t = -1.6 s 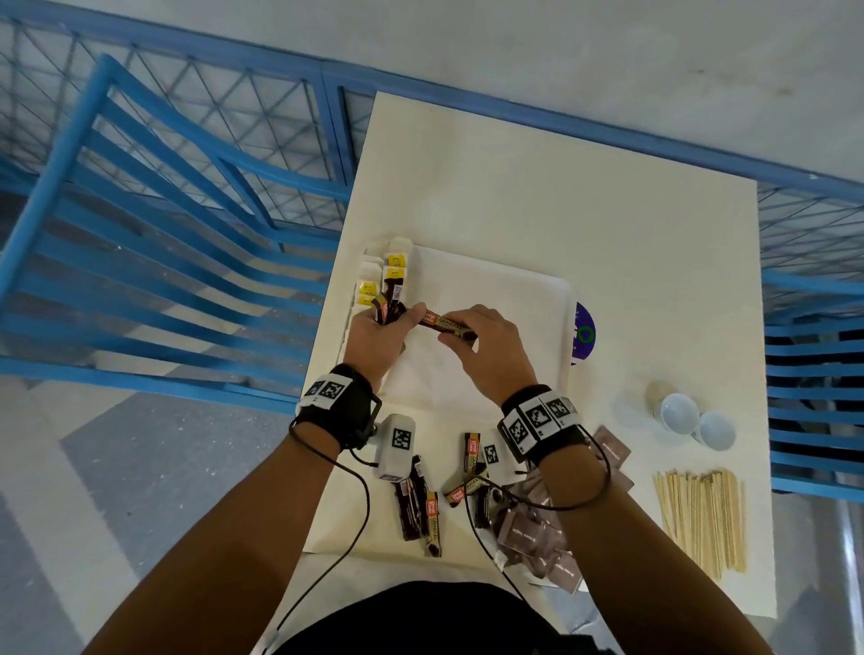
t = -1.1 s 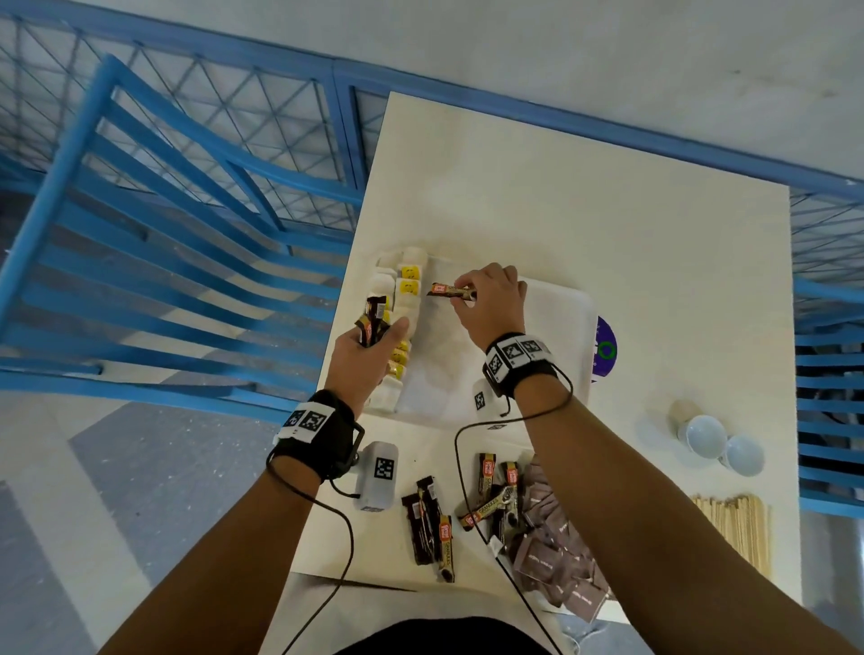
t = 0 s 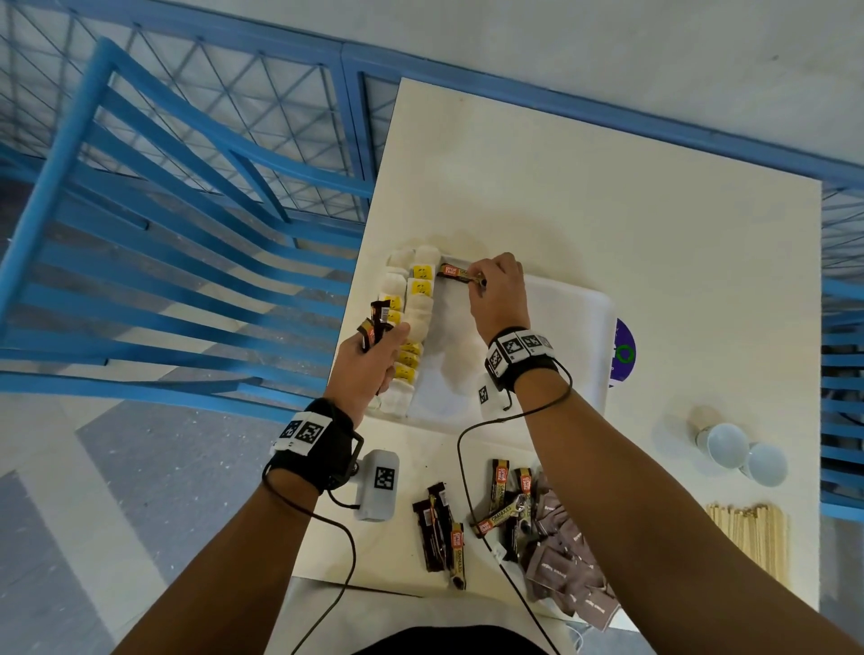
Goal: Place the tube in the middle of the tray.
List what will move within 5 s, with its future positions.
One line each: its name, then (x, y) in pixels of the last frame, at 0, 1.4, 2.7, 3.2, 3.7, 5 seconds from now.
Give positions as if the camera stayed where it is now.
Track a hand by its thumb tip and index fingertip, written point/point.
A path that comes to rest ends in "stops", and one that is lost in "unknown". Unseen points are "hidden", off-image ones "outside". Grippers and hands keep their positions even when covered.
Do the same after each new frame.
dark coffee stick sachet: hidden hidden (422, 325) (470, 297) (464, 301) (456, 283)
dark coffee stick sachet: hidden hidden (383, 323) (397, 333) (375, 327) (404, 325)
left hand: (405, 327)/(399, 341) (404, 338)/(408, 338) (405, 324)/(399, 342) (409, 337)/(411, 348) (386, 327)/(391, 341) (397, 342)/(403, 337)
right hand: (478, 286)/(472, 277) (476, 286)/(482, 268) (441, 325)/(451, 308) (473, 302)/(473, 287) (479, 311)/(475, 300) (449, 291)/(445, 290)

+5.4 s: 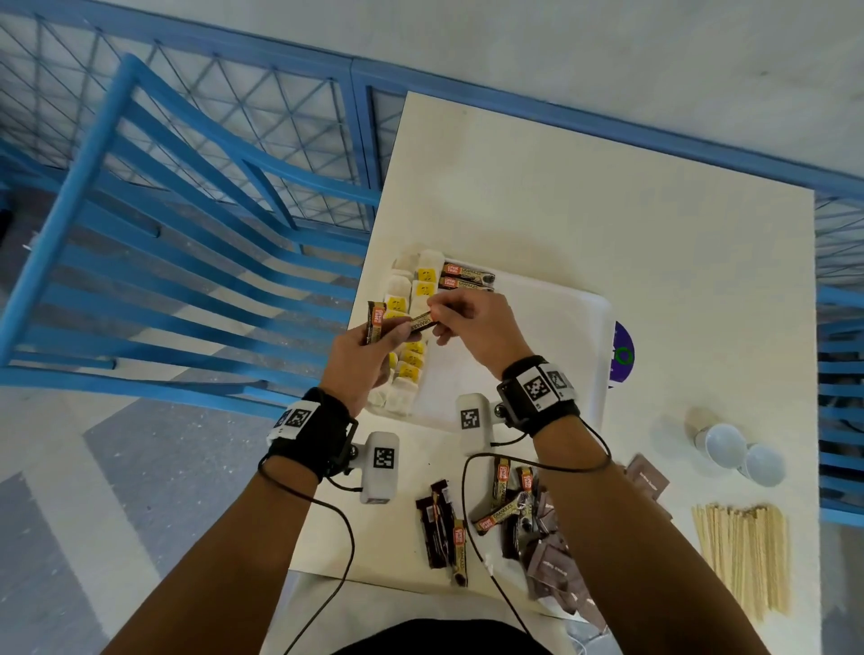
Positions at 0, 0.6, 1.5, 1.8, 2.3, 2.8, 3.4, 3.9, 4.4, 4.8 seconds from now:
dark coffee stick sachet: (419, 324) (416, 325) (443, 314) (461, 311) (460, 300) stops
dark coffee stick sachet: (374, 324) (384, 333) (370, 321) (363, 325) (367, 323) (389, 338) (419, 333) (424, 332) (447, 314) (458, 325)
left hand: (401, 326)/(408, 322) (420, 337)/(415, 347) (388, 308)/(398, 320) (377, 320)/(388, 331) (379, 329)/(379, 337) (377, 346)/(407, 338) (415, 345)/(419, 334) (395, 316)/(402, 323) (388, 317)/(394, 324) (389, 332)/(399, 331)
right hand: (438, 308)/(433, 305) (431, 320)/(429, 317) (443, 324)/(446, 307) (466, 317)/(466, 307) (465, 309)/(467, 297) (465, 307)/(467, 294) (419, 321)/(422, 304) (424, 344)/(421, 320) (453, 327)/(456, 310) (469, 335)/(468, 323)

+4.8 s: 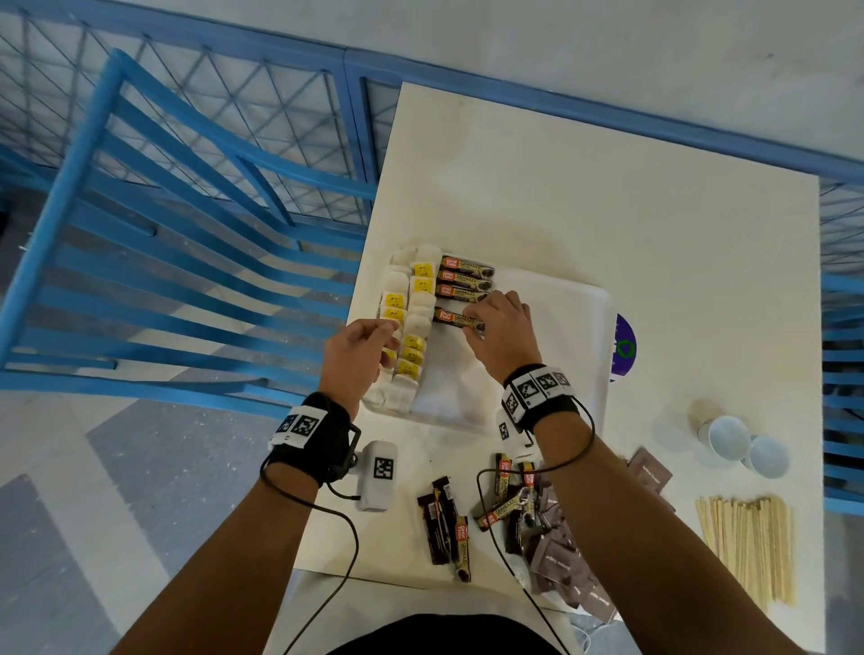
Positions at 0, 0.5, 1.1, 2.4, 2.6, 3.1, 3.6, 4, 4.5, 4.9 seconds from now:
dark coffee stick sachet: hidden hidden hidden (468, 506) (465, 511) (448, 495) (439, 447) (473, 436) (473, 363) (459, 339)
dark coffee stick sachet: (439, 524) (439, 524) (439, 524) (403, 481) (409, 493) (398, 455) (388, 401) (417, 389) (410, 352) (368, 377)
left hand: (387, 329)/(397, 328) (386, 338)/(393, 340) (439, 455)/(440, 447) (405, 481)/(403, 462) (420, 507)/(407, 478) (410, 443)/(402, 440) (398, 380)/(405, 391) (458, 385)/(447, 401) (440, 339)/(429, 371) (397, 366)/(392, 388)
right hand: (469, 330)/(468, 319) (470, 319)/(470, 308) (491, 428)/(482, 423) (468, 483)/(473, 469) (468, 478)/(467, 462) (456, 457)/(457, 446) (464, 421)/(457, 414) (470, 396)/(469, 372) (466, 363)/(465, 345) (465, 340)/(462, 337)

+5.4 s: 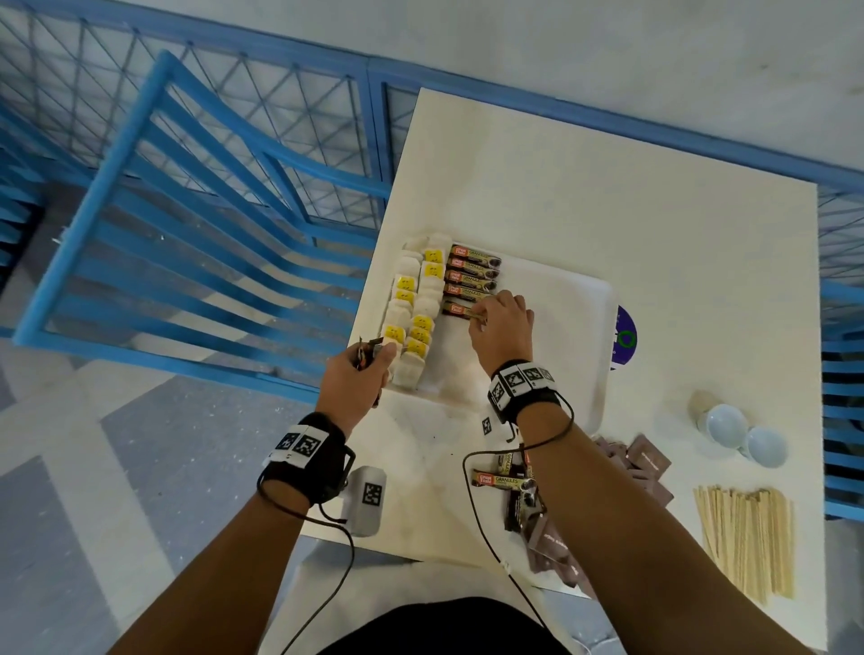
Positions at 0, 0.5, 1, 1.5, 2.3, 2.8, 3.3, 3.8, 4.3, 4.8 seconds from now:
dark coffee stick sachet: hidden hidden (405, 351) (413, 367) (438, 352) (464, 334) (459, 318) stops
dark coffee stick sachet: hidden hidden hidden hidden hidden hidden (374, 355) (417, 359) (426, 352) (437, 354)
dark coffee stick sachet: (367, 358) (374, 372) (377, 354) (383, 361) (384, 352) (367, 358) (380, 371) (385, 363) (379, 355) (386, 361)
left hand: (391, 345)/(388, 365) (384, 362)/(394, 360) (405, 347)/(399, 338) (403, 342)/(409, 342) (410, 344)/(409, 343) (386, 361)/(383, 351) (388, 374)/(390, 359) (423, 373)/(412, 363) (412, 362)/(411, 348) (417, 349)/(420, 354)
right hand: (479, 319)/(476, 315) (474, 313)/(472, 307) (420, 351)/(413, 348) (413, 373)/(424, 341) (426, 359)/(429, 344) (467, 334)/(471, 331) (466, 320)/(466, 319) (430, 326)/(434, 333) (444, 341)/(443, 330) (433, 338)/(439, 324)

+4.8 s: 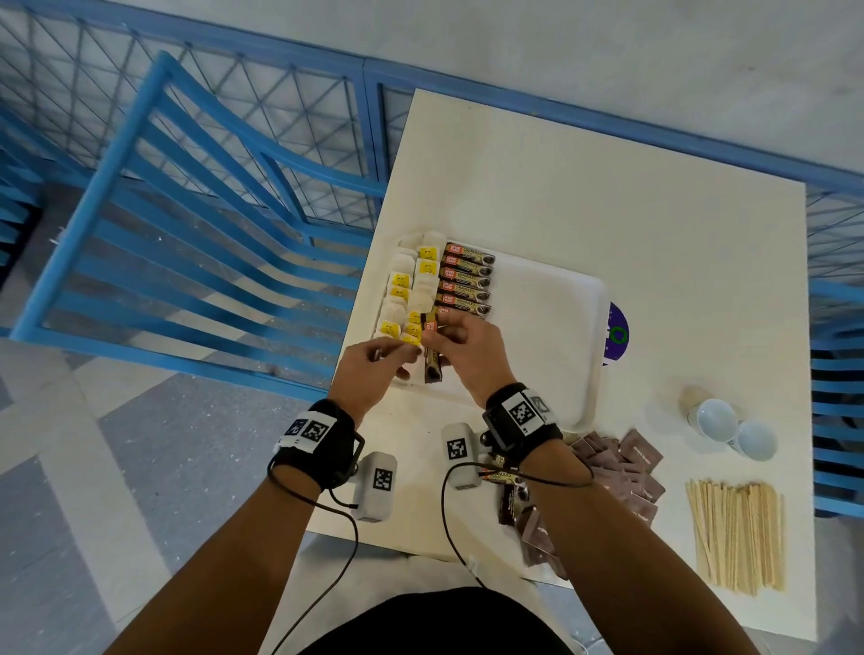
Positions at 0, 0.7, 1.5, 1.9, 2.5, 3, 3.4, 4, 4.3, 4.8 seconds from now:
dark coffee stick sachet: (431, 348) (458, 329) stops
dark coffee stick sachet: (381, 355) (381, 361) (381, 366) (385, 370) (383, 374) (411, 358) (418, 352) (450, 342) (451, 350) (450, 341)
left hand: (411, 344)/(414, 348) (396, 332)/(392, 341) (384, 350)/(386, 348) (392, 352)/(392, 350) (390, 357)/(389, 357) (400, 349)/(399, 339) (402, 351)/(405, 337) (398, 343)/(401, 343) (387, 354)/(394, 353) (386, 356)/(394, 353)
right hand: (426, 333)/(432, 319) (460, 337)/(462, 320) (456, 333)/(460, 324) (454, 337)/(468, 320) (460, 340)/(464, 318) (427, 353)/(420, 349) (416, 364)/(424, 352) (453, 351)/(455, 342) (459, 356)/(459, 349) (456, 349)/(455, 339)

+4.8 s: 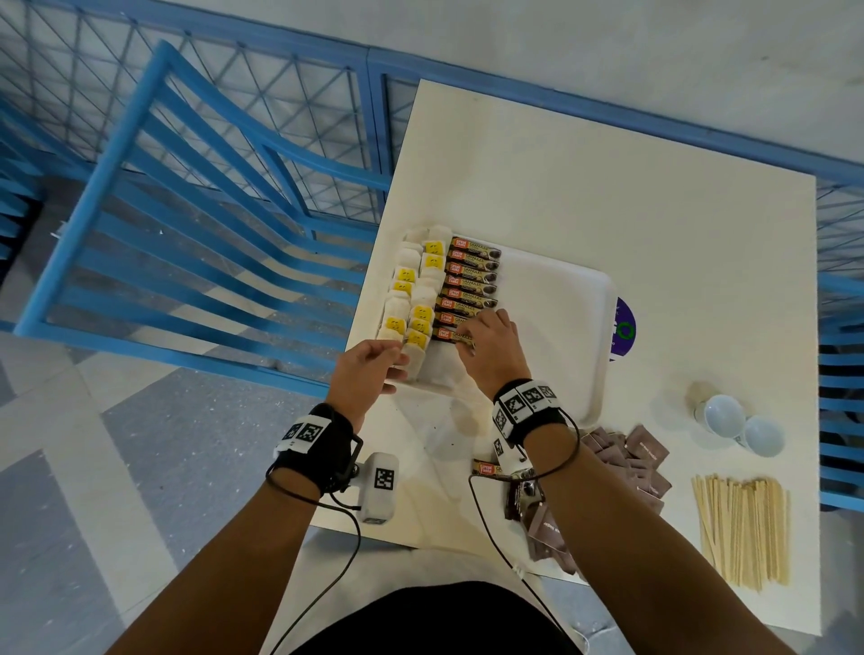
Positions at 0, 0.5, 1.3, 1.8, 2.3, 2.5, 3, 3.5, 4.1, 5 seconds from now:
dark coffee stick sachet: hidden (507, 442) (514, 437) (515, 455) (501, 456) (544, 429) (514, 413) (473, 387) (458, 377) (451, 350)
bunch of dark stick sachets: (498, 471) (498, 471) (511, 470) (495, 440) (480, 425) (478, 422) (474, 400) (419, 361) (401, 356) (362, 358)
left hand: (393, 352)/(400, 349) (450, 391)/(452, 387) (491, 466)/(494, 436) (492, 447)/(478, 426) (458, 428)/(453, 427) (457, 425)/(461, 419) (488, 387)/(487, 395) (446, 362)/(446, 369) (435, 350)/(433, 364) (395, 352)/(390, 366)
right hand: (462, 344)/(461, 335) (513, 386)/(500, 380) (511, 479)/(527, 436) (496, 473)/(519, 440) (499, 464)/(503, 455) (535, 435)/(535, 441) (504, 414)/(501, 407) (483, 386)/(462, 386) (451, 384)/(452, 366) (457, 358)/(458, 352)

